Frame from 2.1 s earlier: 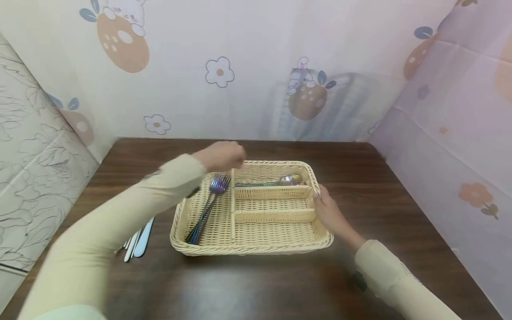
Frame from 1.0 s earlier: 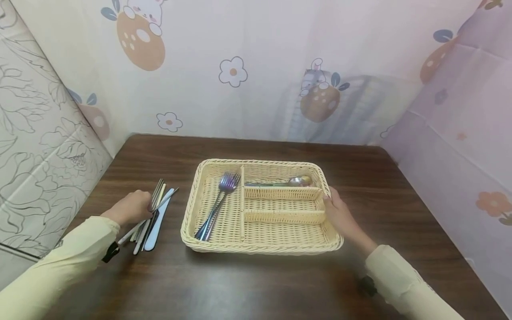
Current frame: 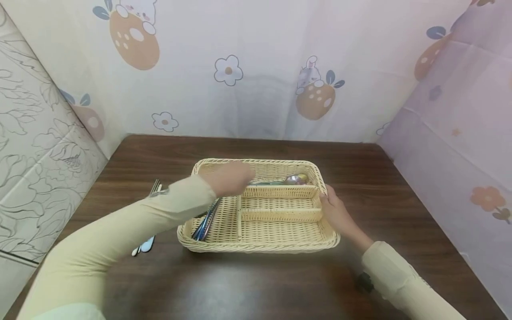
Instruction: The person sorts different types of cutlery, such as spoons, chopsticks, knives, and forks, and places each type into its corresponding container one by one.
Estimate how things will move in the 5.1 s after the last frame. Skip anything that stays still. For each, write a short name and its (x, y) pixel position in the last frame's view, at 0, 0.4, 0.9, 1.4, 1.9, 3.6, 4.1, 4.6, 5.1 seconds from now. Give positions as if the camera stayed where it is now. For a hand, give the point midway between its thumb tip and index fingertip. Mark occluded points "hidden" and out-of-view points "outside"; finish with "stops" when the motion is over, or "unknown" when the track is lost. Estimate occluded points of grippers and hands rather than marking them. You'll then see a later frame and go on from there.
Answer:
metal chopstick with white handle: (253, 184) (260, 191) (268, 200) (276, 207) stops
metal chopstick with cream handle: (149, 204) (149, 204) (149, 204) (149, 204) (149, 204) hidden (239, 170) hidden hidden
left hand: (250, 186) (284, 199) (290, 201) (275, 188) (152, 186) unknown

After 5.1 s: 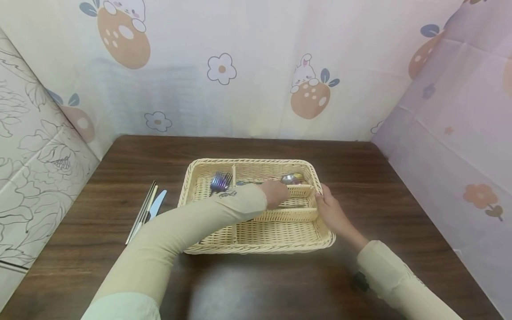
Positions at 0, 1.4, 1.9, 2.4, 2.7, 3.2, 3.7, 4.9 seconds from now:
silver metal chopstick: (141, 212) (141, 212) (141, 212) (135, 217) (136, 201) (185, 175) (243, 180) hidden
left hand: (287, 202) (138, 213) (138, 217) (143, 215) (140, 204) (183, 183) (244, 184) (285, 195)

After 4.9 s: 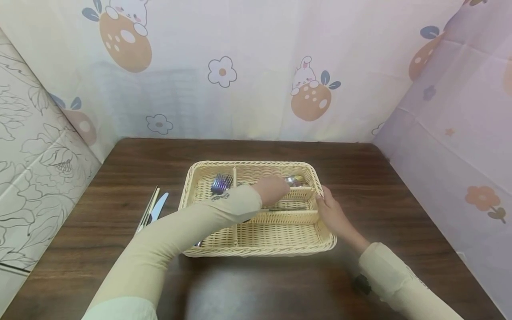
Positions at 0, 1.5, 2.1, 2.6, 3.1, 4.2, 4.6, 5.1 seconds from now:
silver metal chopstick: (147, 210) (147, 210) (147, 210) (140, 219) (141, 207) hidden hidden hidden
left hand: (286, 197) (151, 191) (146, 212) (148, 216) (150, 206) (279, 195) (294, 198) (295, 198)

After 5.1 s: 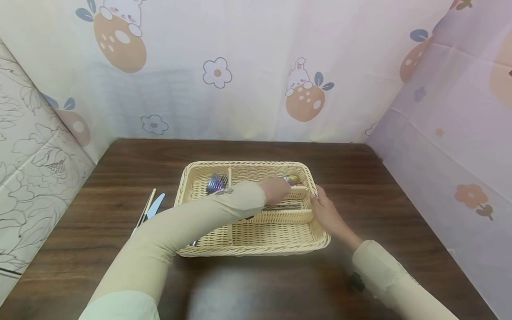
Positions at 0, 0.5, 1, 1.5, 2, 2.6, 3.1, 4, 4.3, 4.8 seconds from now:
metal chopstick with white handle: (131, 232) (131, 232) (131, 232) (123, 232) (136, 196) hidden hidden (266, 206) stops
left hand: (290, 197) (222, 186) (140, 216) (134, 231) (145, 199) (259, 190) (282, 193) (193, 181) (151, 202) (146, 212)

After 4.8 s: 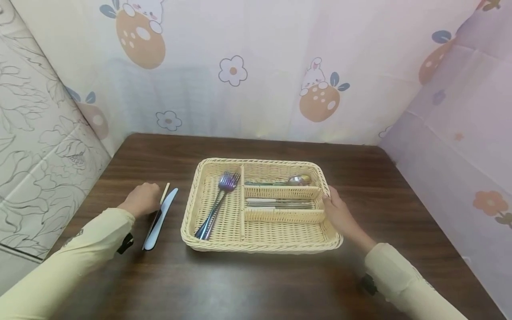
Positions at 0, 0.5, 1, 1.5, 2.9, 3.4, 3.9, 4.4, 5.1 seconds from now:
metal chopstick with cream handle: (156, 215) (154, 216) (162, 194) (207, 170) hidden hidden hidden hidden hidden
left hand: (161, 205) (163, 208) (166, 193) (197, 178) (302, 195) (302, 203) (300, 200) (213, 183) (166, 217)

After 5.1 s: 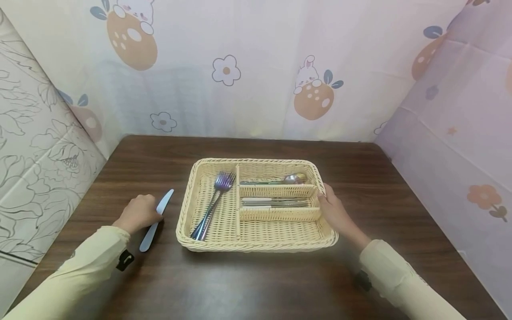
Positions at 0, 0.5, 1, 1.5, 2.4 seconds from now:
table knife: (155, 220) (157, 211) (207, 199) (267, 213) (282, 229)
left hand: (162, 218) (160, 211) (212, 205) (273, 216) (295, 231)

